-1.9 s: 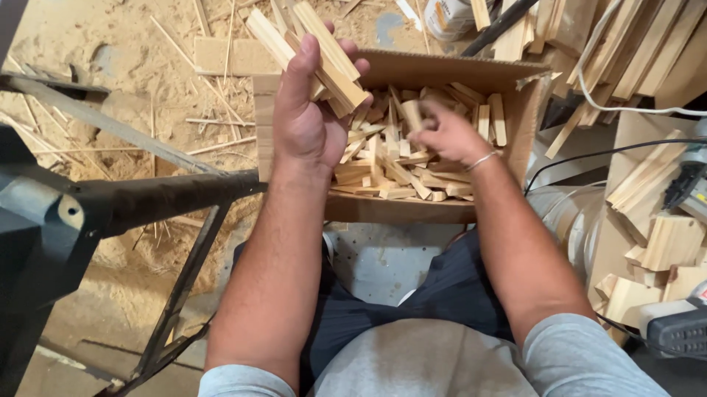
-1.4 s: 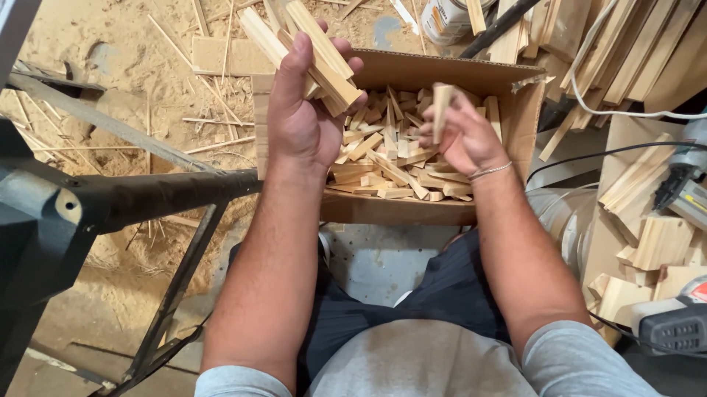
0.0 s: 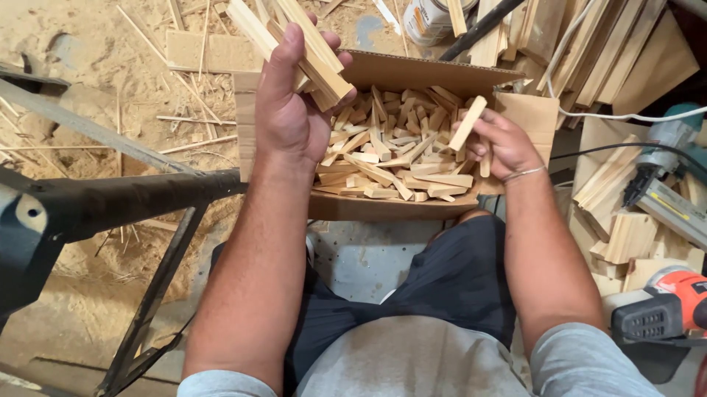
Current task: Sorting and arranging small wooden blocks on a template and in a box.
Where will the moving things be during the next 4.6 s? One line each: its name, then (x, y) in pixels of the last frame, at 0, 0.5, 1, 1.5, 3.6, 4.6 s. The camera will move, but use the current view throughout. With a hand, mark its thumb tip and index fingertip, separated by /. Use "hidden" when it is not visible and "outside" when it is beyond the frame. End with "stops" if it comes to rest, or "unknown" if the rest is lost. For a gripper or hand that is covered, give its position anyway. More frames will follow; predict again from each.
bundle of wooden blocks: (295, 50) (297, 53) (302, 58) (307, 61) (403, 232) hidden
left hand: (293, 31)/(314, 18) (296, 36)/(317, 21) (303, 41)/(320, 24) (307, 43)/(324, 28) (420, 237)/(417, 221) unknown
right hand: (468, 124)/(464, 117) (464, 127)/(460, 115) (394, 112)/(425, 123) (403, 109)/(418, 126) (630, 48)/(587, 77) unknown

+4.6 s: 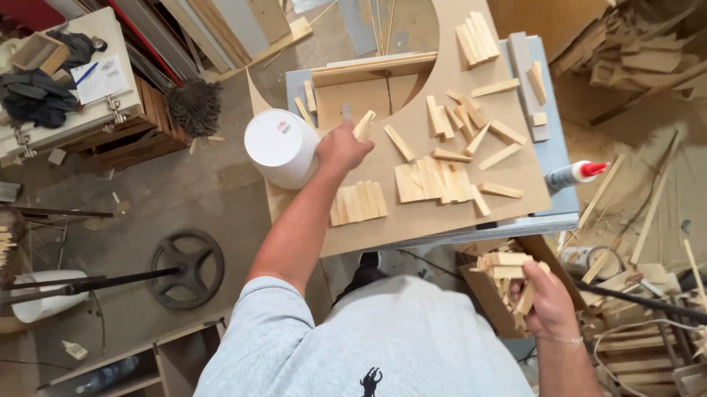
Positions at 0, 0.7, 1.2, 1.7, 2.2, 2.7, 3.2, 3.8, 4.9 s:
bundle of wooden blocks: (362, 126) (366, 155) stops
handful of wooden wedges: (508, 270) (419, 218) (355, 181) (356, 190) (351, 187) (349, 191) (357, 188) (323, 193) (334, 221)
small wooden wedge: hidden hidden (410, 196) (424, 177) (407, 120) (416, 130) stops
small wooden wedge: hidden hidden hidden hidden hidden (361, 187) (388, 185) (389, 196) (390, 193)
left hand: (371, 146)/(357, 138) (394, 191)/(389, 168) (360, 178)/(369, 171) (368, 191)/(372, 183) (330, 167)/(365, 178) (347, 189)/(356, 181) (357, 184)/(367, 180) (324, 189)/(325, 189) (343, 212)/(350, 216)
right hand: (528, 258)/(515, 264) (405, 179)/(427, 196) (395, 165)/(385, 175) (422, 154)/(414, 151) (402, 123)/(401, 111) (356, 205)/(365, 187) (392, 197)/(393, 186) (392, 210)/(397, 204) (375, 210)/(380, 217)

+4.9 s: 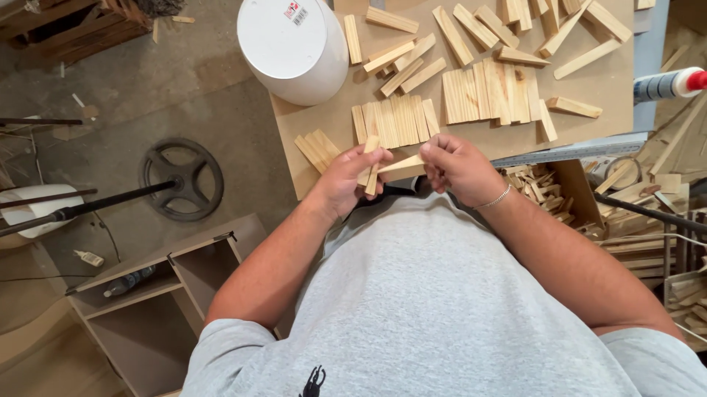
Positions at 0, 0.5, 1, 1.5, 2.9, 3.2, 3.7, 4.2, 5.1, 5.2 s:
handful of wooden wedges: (369, 163) (379, 160) (324, 174) (302, 175) (423, 141) hidden hidden hidden hidden hidden
small wooden wedge: (402, 167) (417, 169) (385, 178) (436, 155) (574, 103) stops
small wooden wedge: hidden hidden hidden hidden (456, 141) (464, 122) (454, 117) (440, 116) stops
small wooden wedge: hidden hidden hidden hidden (419, 127) (417, 121) (378, 130) (354, 137) (424, 153) (424, 153)
left hand: (381, 153)/(388, 155) (390, 149)/(392, 155) (315, 161)/(328, 163) (287, 171)/(306, 159) (438, 134)/(427, 137) (437, 121)/(431, 133) (392, 132)/(390, 142) (369, 139)/(369, 147) (426, 146)/(430, 132) (425, 146)/(430, 132)
right hand: (420, 148)/(424, 156) (435, 153)/(435, 179) (400, 192)/(391, 177) (449, 170)/(449, 153) (458, 146)/(459, 133) (439, 153)/(449, 145) (452, 144)/(457, 133) (441, 142)/(453, 131) (444, 137)/(447, 133) (447, 137)/(449, 132)

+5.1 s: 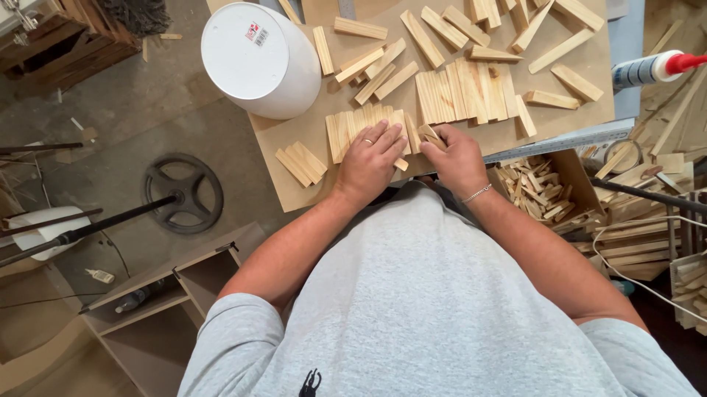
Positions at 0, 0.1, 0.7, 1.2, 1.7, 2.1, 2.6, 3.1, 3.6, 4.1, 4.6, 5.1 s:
small wooden wedge: (399, 163) (399, 163) (400, 159) (390, 122) (373, 134) (342, 144) (306, 156) stops
small wooden wedge: (428, 138) (429, 137) (428, 135) (416, 136) (415, 131) (405, 131) stops
small wooden wedge: (434, 136) (437, 135) (448, 134) (445, 135) (438, 133) (422, 144) (412, 161) (411, 160) (418, 160) (415, 161) (436, 159) (465, 153)
small wooden wedge: hidden hidden hidden hidden hidden (325, 148) (325, 148) (324, 160) (341, 160) (371, 163) (399, 152) (439, 146)
left hand: (404, 154)/(406, 140) (403, 154)/(406, 140) (407, 149)/(409, 137) (411, 133)/(405, 134) (381, 134)/(380, 126) (308, 141)/(311, 138) (336, 174)/(334, 170) (331, 166)/(327, 155) (338, 153)/(350, 136) (365, 140)/(364, 140) (382, 127)/(382, 137) (380, 125)/(383, 125)
right hand: (422, 144)/(425, 138) (424, 143)/(427, 138) (437, 143)/(432, 136) (427, 141)/(427, 138) (426, 138)/(427, 143) (414, 153)/(414, 135) (409, 169)/(404, 152) (407, 167)/(403, 152) (416, 168)/(404, 148) (403, 170)/(400, 163) (418, 169)/(417, 159) (449, 160)/(447, 156)

